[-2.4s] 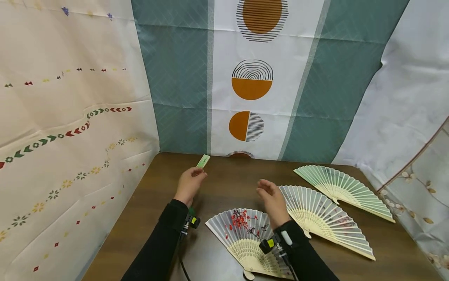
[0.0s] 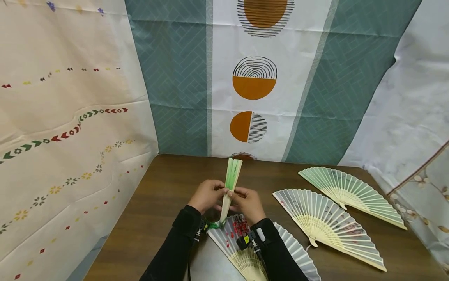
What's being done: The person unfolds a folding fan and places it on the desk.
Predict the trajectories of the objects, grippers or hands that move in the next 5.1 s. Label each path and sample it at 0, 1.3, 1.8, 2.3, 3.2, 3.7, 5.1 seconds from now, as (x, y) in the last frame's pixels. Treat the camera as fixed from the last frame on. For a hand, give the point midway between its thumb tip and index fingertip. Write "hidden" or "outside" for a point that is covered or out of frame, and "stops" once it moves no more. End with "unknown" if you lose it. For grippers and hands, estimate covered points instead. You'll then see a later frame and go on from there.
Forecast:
green folding fan with tassel: (230, 187) (236, 184) (237, 178) (238, 168) (239, 160) (237, 158) (195, 181)
left hand: (227, 191) (230, 189) (225, 185) (220, 178) (215, 173) (211, 177) (167, 203)
right hand: (226, 191) (236, 189) (243, 185) (252, 181) (259, 180) (259, 180) (219, 183)

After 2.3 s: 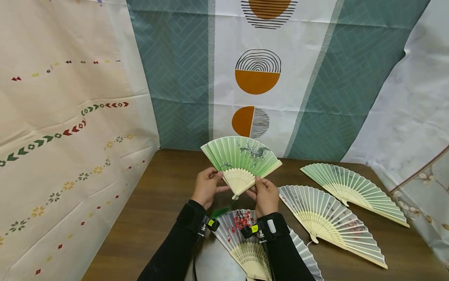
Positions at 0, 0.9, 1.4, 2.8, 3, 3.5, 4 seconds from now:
green folding fan with tassel: (240, 165) (241, 156) (238, 155) (196, 176) (195, 177) (198, 178) (198, 179)
left hand: (222, 174) (216, 169) (213, 173) (169, 198) (167, 199) (170, 200) (171, 202)
right hand: (253, 178) (261, 177) (261, 177) (221, 178) (221, 178) (224, 180) (234, 179)

